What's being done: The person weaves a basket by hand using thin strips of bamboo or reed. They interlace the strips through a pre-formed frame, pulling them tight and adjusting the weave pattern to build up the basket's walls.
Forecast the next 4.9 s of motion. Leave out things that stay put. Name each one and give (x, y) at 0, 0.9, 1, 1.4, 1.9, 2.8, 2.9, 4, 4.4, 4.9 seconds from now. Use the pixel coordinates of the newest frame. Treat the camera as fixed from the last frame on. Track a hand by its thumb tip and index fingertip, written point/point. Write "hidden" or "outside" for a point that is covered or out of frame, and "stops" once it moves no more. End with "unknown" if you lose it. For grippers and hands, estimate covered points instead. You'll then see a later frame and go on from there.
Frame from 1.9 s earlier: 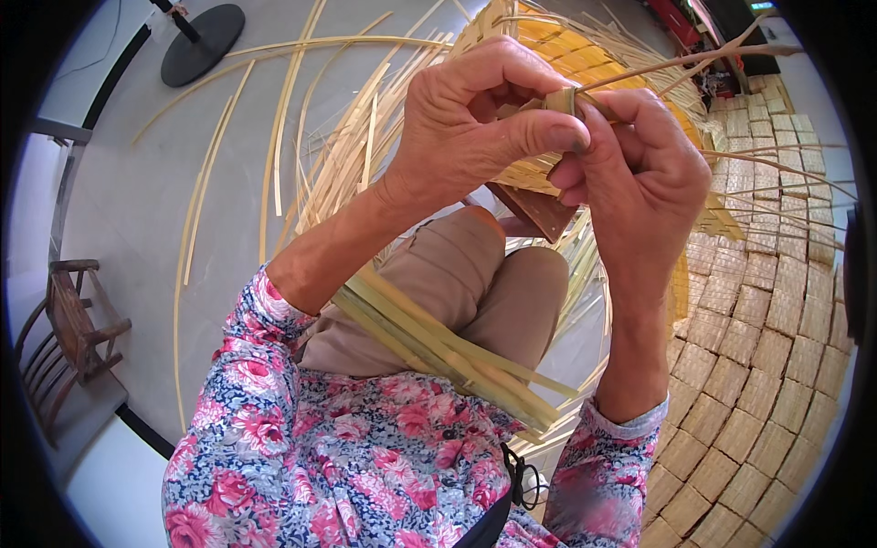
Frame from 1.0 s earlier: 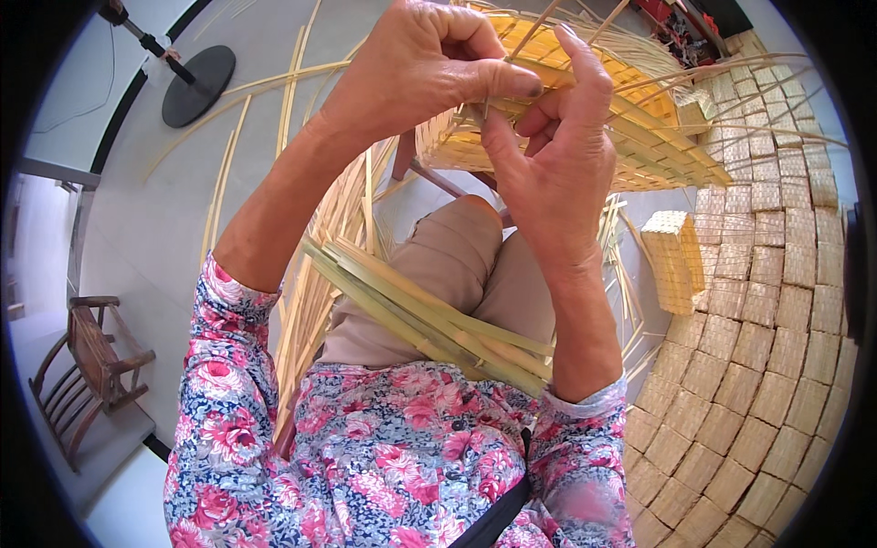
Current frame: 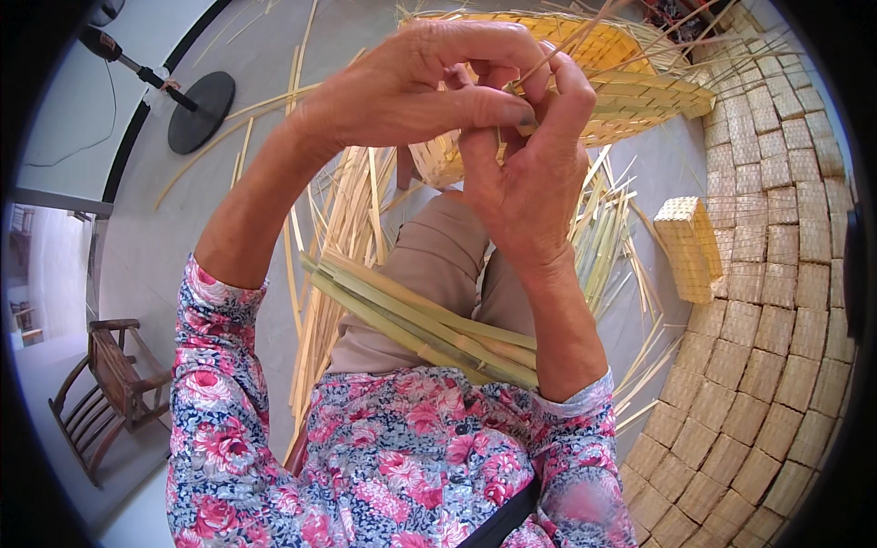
woven bamboo basket: (562, 93) (471, 82) (466, 80) (478, 81) (481, 77) (456, 95) (456, 97) (457, 90) (460, 78) (470, 65)
left hand: (520, 118)/(526, 98) (514, 109)/(516, 97) (510, 101)/(511, 91) (496, 93)/(501, 87) (492, 100)/(499, 83) (485, 125)/(492, 104) (494, 124)/(491, 107) (496, 131)/(512, 96) (445, 96)/(429, 21) (299, 27)/(314, 4)
right hand: (470, 112)/(548, 51) (502, 138)/(547, 83) (502, 131)/(543, 82) (475, 120)/(511, 85) (492, 125)/(511, 102) (514, 147)/(544, 118) (512, 147)/(542, 118) (484, 132)/(523, 94) (471, 152)/(529, 78) (648, 161)/(671, 137)

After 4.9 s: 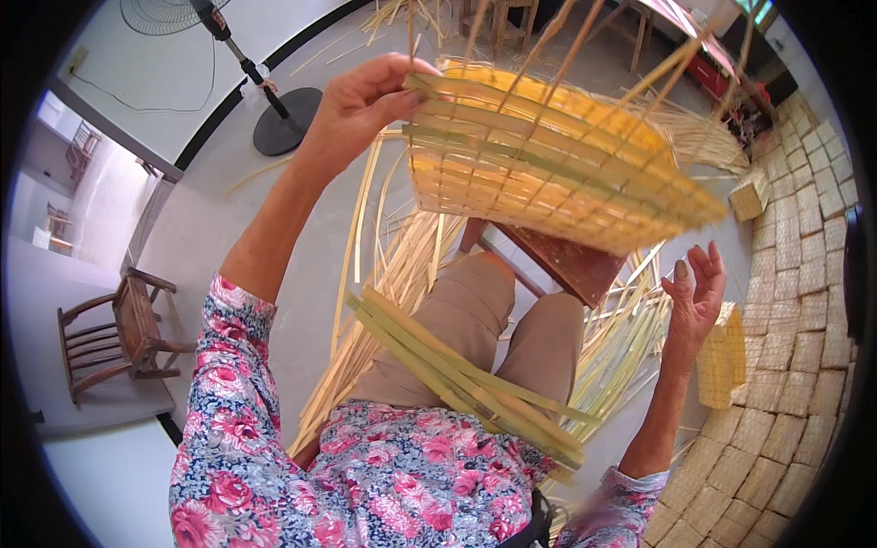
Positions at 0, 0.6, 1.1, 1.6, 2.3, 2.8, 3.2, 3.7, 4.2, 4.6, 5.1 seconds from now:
woven bamboo basket: (548, 162) (574, 162) (591, 159) (589, 169) (584, 173) (587, 176) (600, 170) (608, 176) (591, 191) (599, 196) (625, 205)
left hand: (419, 94)/(433, 76) (471, 68)/(476, 65) (536, 79)/(538, 70) (562, 87)/(564, 79) (553, 67)/(530, 71) (559, 74)/(525, 74) (543, 61)/(525, 69) (584, 82)/(588, 66) (571, 83)/(569, 86) (577, 77)/(575, 84) (575, 80)/(571, 78)
right hand: (683, 263)/(708, 242) (742, 230)/(735, 221) (673, 152)/(651, 117) (583, 70)/(584, 89) (581, 64)/(582, 74) (603, 56)/(606, 89) (593, 85)/(589, 95) (671, 197)/(665, 181) (604, 70)/(609, 79) (608, 54)/(616, 63) (587, 87)/(592, 77)

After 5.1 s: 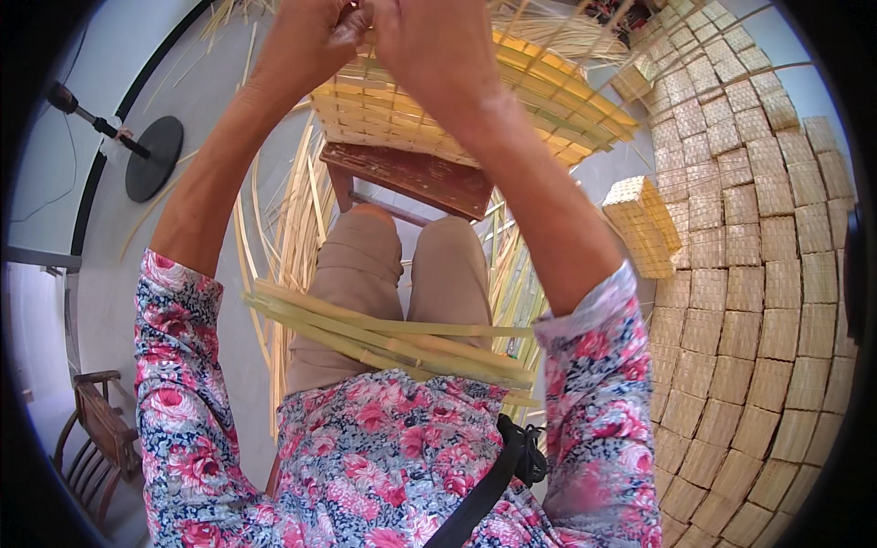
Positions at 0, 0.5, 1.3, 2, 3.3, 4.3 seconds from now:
woven bamboo basket: (466, 110) (428, 112) (505, 171) (505, 171) (505, 171) (418, 102)
flat green bamboo strip: (400, 326) (400, 326) (400, 326) (410, 314) (442, 254) (742, 179)
left hand: (376, 8)/(373, 8) (338, 2)/(334, 13) (308, 267)/(316, 239) (299, 279)/(301, 281) (304, 188)/(304, 189) outside
right hand: (379, 8)/outside (630, 161)/(629, 155) (562, 264)/(558, 252) (544, 329)/(546, 334) (568, 317)/(563, 319) (586, 141)/(585, 133)

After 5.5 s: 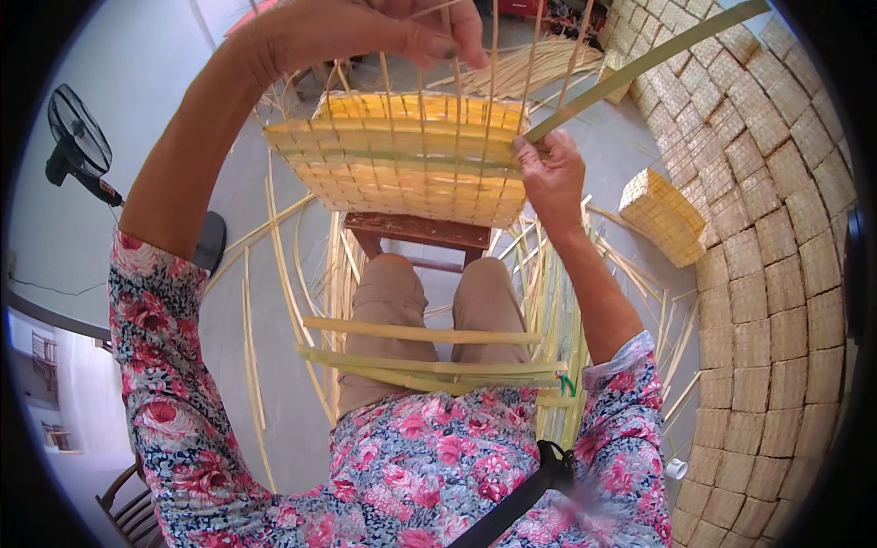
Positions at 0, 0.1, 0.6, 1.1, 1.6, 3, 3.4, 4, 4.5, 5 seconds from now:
woven bamboo basket: (408, 162) (409, 157) (348, 167) (348, 167) (348, 167) (390, 147) (393, 164) (426, 159) (492, 212) (492, 212)
flat green bamboo strip: (651, 60) (658, 58) (744, 39) (386, 73) (394, 75) (407, 89) (417, 95) (435, 103) hidden hidden
left hand: (458, 57)/(493, 42) (481, 65)/(517, 34) (491, 120)/(513, 112) (493, 132)/(501, 116) (202, 46)/(159, 31) (372, 123)/(379, 85) (350, 124)/(349, 89) (343, 160)/(345, 127) (344, 319)/(341, 313) (338, 336)/(343, 315)
right hand: (516, 139)/(523, 138) (517, 144)/(525, 144) (582, 126)/(577, 121) (557, 108)/(553, 106) (556, 103)/(559, 88) (579, 115)/(579, 124) (602, 134)/(596, 137) (596, 141)/(584, 133) (543, 312)/(539, 306) (562, 351)/(567, 340)

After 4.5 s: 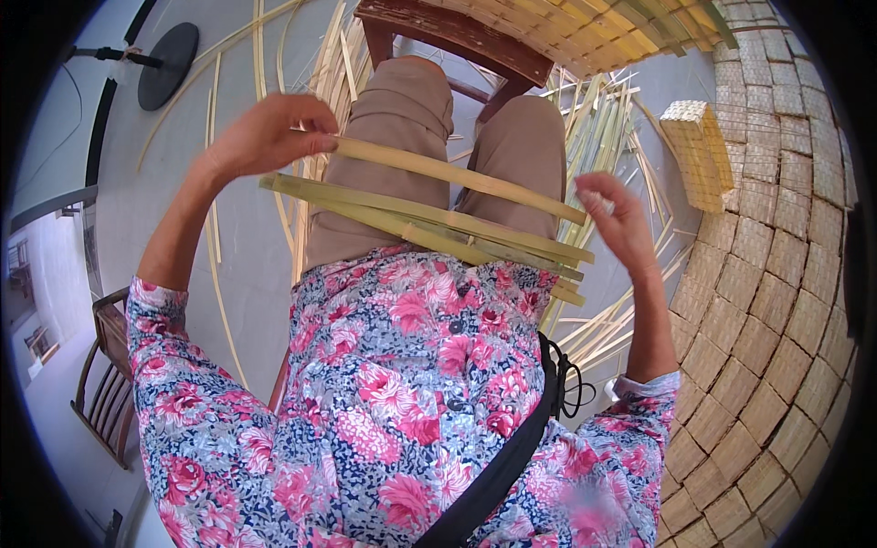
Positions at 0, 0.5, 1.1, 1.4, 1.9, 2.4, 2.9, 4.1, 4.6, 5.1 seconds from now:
woven bamboo basket: (603, 27) (603, 27) (603, 27) (603, 27) (603, 27) (603, 27) (603, 27) outside outside outside
flat green bamboo strip with a node: (436, 214) (436, 214) (459, 200) (476, 163) (476, 102) (427, 6) outside hidden hidden hidden
left hand: (330, 137)/(327, 129) (318, 160)/(331, 132) (317, 150)/(316, 147) (296, 94)/(315, 97) (275, 16)/outside outside (541, 86)/(596, 57) unknown
right hand: (585, 194)/(582, 183) (589, 245)/(596, 234) (578, 255)/(576, 255) (594, 240)/(592, 239) (605, 224)/(597, 215) (624, 152)/(567, 154) (606, 152)/(587, 145) (696, 27)/(686, 20) (691, 29)/(686, 23) (685, 16)/(681, 12)

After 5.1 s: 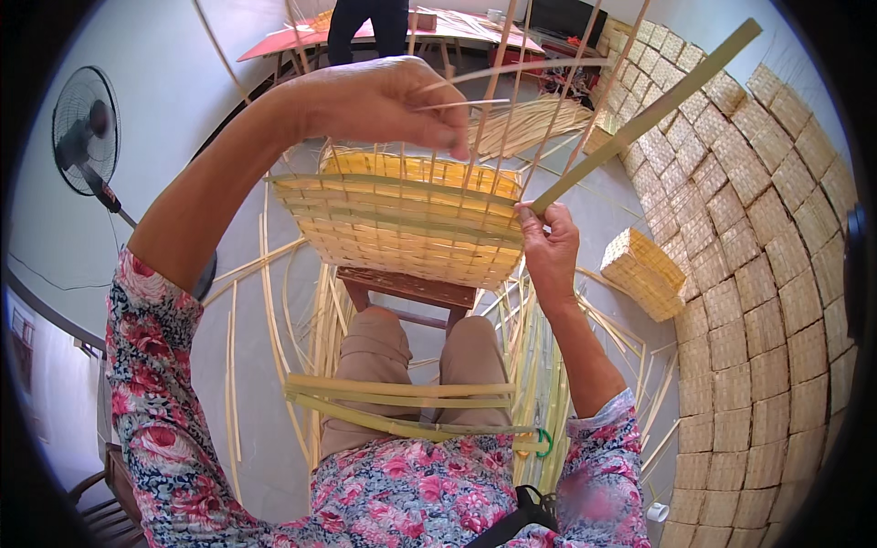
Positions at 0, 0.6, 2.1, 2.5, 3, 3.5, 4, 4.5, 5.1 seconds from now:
woven bamboo basket: (408, 219) (425, 227) (367, 197) (367, 197) (367, 197) (370, 199) (377, 196) (400, 198) (402, 198)
flat green bamboo strip: (400, 188) (400, 188) (400, 188) (400, 188) (400, 188) (365, 171) (371, 165) (397, 160) (394, 161)
flat green bamboo strip with a node: (647, 118) (663, 109) (387, 129) (345, 122) (385, 104) (401, 138) (406, 135) (425, 140) (424, 140)
left hand: (450, 151)/(481, 127) (496, 169)/(500, 160) (450, 194)/(481, 166) (171, 56)/(120, 56) (355, 136)/(380, 92) (375, 162)/(382, 121) (378, 159)/(384, 121) (325, 143)/(320, 122) (319, 139)/(313, 134)
right hand: (522, 210)/(520, 208) (541, 203)/(538, 201) (538, 167)/(531, 161) (549, 158)/(524, 147) (540, 153)/(539, 158) (548, 172)/(544, 174) (562, 176)/(555, 173) (580, 184)/(571, 182) (584, 184)/(576, 180)

